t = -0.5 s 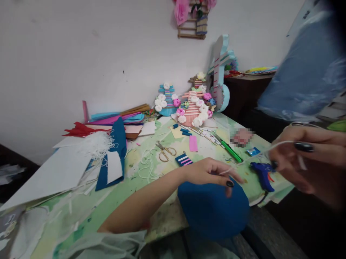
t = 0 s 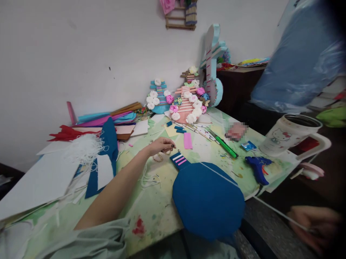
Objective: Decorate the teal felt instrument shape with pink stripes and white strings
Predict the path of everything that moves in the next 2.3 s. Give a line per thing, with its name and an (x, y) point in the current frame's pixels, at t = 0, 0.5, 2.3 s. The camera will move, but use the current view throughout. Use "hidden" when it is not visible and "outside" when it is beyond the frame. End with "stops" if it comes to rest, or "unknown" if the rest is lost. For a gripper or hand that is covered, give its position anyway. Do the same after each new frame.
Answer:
white string: (230, 181) (209, 186) (208, 183)

